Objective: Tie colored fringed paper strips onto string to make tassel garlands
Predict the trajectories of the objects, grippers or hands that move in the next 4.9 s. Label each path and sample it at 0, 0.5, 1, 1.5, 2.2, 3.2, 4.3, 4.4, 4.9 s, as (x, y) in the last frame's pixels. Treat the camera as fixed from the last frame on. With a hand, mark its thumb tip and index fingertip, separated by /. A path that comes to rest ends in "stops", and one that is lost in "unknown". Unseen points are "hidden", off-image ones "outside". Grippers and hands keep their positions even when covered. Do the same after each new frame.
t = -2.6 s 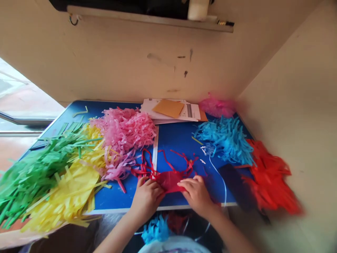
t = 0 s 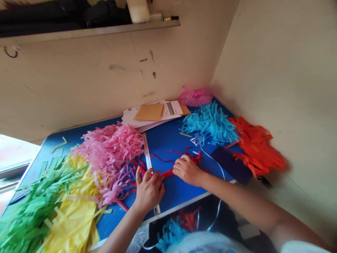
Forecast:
red fringed paper tassel: (167, 174) (167, 174) (169, 171) (166, 170) (168, 173) (168, 172) (176, 213) (178, 215) (159, 222)
left hand: (162, 182)/(166, 178) (159, 177)/(161, 179) (159, 176)/(164, 174) (164, 174)/(166, 174) (158, 180)/(163, 178) (163, 178)/(171, 175) (170, 198)/(174, 194) (168, 198)/(170, 195) (154, 193)/(156, 192)
right hand: (175, 171)/(175, 174) (176, 168)/(179, 169) (175, 169)/(176, 168) (169, 169)/(172, 169) (175, 169)/(177, 170) (171, 171)/(172, 172) (170, 194)/(171, 191) (168, 186)/(169, 186) (171, 160)/(168, 161)

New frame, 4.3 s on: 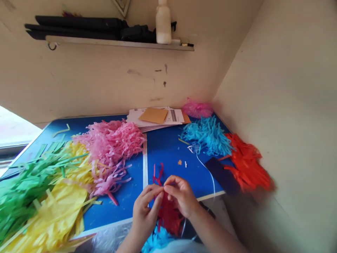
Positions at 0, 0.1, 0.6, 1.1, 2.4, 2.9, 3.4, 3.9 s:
red fringed paper tassel: (166, 207) (167, 211) (149, 214) (159, 207) (157, 201) (158, 197) (160, 190) (161, 189)
left hand: (163, 193)/(167, 191) (161, 193)/(163, 191) (149, 187)/(150, 188) (160, 189)/(161, 191) (165, 198)/(166, 193) (166, 199)/(166, 197) (165, 197)/(169, 198) (166, 197)/(170, 197)
right hand: (163, 189)/(165, 188) (163, 183)/(163, 183) (168, 161)/(164, 162) (164, 187)/(163, 187) (170, 193)/(168, 193) stops

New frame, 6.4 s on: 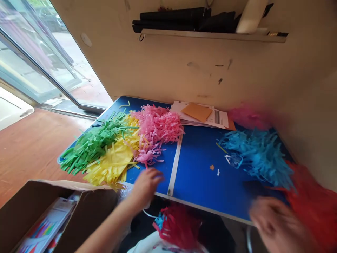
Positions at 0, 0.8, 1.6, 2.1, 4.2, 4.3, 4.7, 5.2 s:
pink fringed paper tassel: (149, 155) (186, 201) (187, 203) (185, 204) (175, 216) stops
white string: hidden hidden hidden hidden (246, 198) (245, 195) (241, 182) (241, 182)
left hand: (160, 184)/(168, 183) (196, 184)/(192, 183) (196, 188)/(191, 187) (196, 189)/(193, 190) (142, 166)/(145, 164) (131, 161)/(133, 158) (125, 158)/(119, 163) (105, 150)/(106, 150)
right hand: (253, 202)/(250, 206) (196, 179)/(194, 184) (197, 179)/(196, 179) (197, 186)/(192, 169) (228, 155)/(230, 150) (214, 156)/(220, 148) (148, 174)/(145, 170) (122, 180)/(126, 166)

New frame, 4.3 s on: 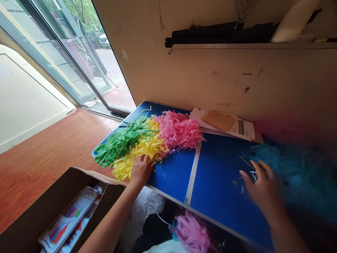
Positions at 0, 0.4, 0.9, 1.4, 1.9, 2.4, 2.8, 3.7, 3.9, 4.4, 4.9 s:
yellow fringed paper tassel: (140, 156) (142, 153) (138, 157) (165, 130) (202, 159) (208, 172) (210, 171) stops
white string: (280, 221) (275, 205) stops
left hand: (152, 161)/(153, 158) (147, 158)/(141, 162) (132, 148)/(132, 148) (160, 127)/(162, 123) (196, 167)/(202, 164) (192, 174)/(197, 171) (211, 193)/(217, 184) (203, 176)/(200, 178) (203, 172)/(201, 174) (202, 164)/(197, 169) (202, 164)/(200, 161)
right hand: (241, 169)/(246, 161) (169, 176)/(167, 173) (143, 177)/(147, 165) (149, 172)/(149, 162) (238, 170)/(234, 157) (221, 184)/(211, 178) (216, 186)/(212, 182) (221, 178)/(221, 169) (218, 178)/(218, 177) (218, 171)/(221, 175) (219, 168)/(224, 169)

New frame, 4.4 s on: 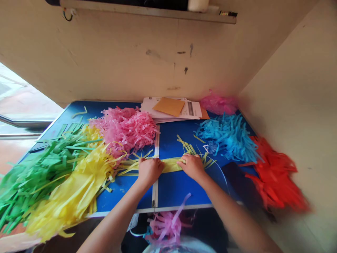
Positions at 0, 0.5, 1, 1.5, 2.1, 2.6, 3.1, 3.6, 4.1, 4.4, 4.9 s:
left hand: (161, 162)/(158, 168) (161, 161)/(160, 159) (163, 166)/(166, 164) (162, 161)/(159, 166) (162, 161)/(165, 162) (164, 166)/(165, 169) (162, 167)/(161, 169) (161, 168)/(169, 169) (167, 165)/(168, 169) (163, 168)/(163, 170) (167, 169)/(173, 169)
right hand: (178, 161)/(182, 163) (179, 158)/(183, 156) (177, 165)/(178, 161) (178, 154)/(181, 157) (174, 158)/(173, 155) (177, 162)/(176, 164) (181, 159)/(183, 160) (178, 162)/(178, 161) (174, 164)/(175, 165) (180, 163)/(182, 165) (177, 164)/(179, 165)

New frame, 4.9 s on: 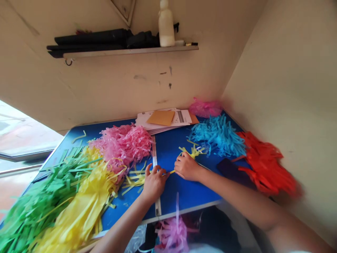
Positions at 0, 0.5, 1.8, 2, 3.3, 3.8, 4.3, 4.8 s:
yellow fringed paper tassel: (171, 172) (175, 188) (171, 206) (171, 206) (172, 200) (173, 198) (176, 197) (175, 197)
left hand: (166, 175)/(171, 175) (161, 187)/(171, 188) (172, 187)/(172, 188) (171, 189)/(172, 190) (175, 196)/(177, 194) (175, 198)/(178, 200) stops
right hand: (175, 169)/(177, 170) (166, 187)/(167, 192) (180, 181)/(178, 184) (175, 187)/(173, 190) (179, 192)/(178, 195) (180, 196)/(178, 199) (183, 195)/(181, 199) (183, 196)/(181, 199)

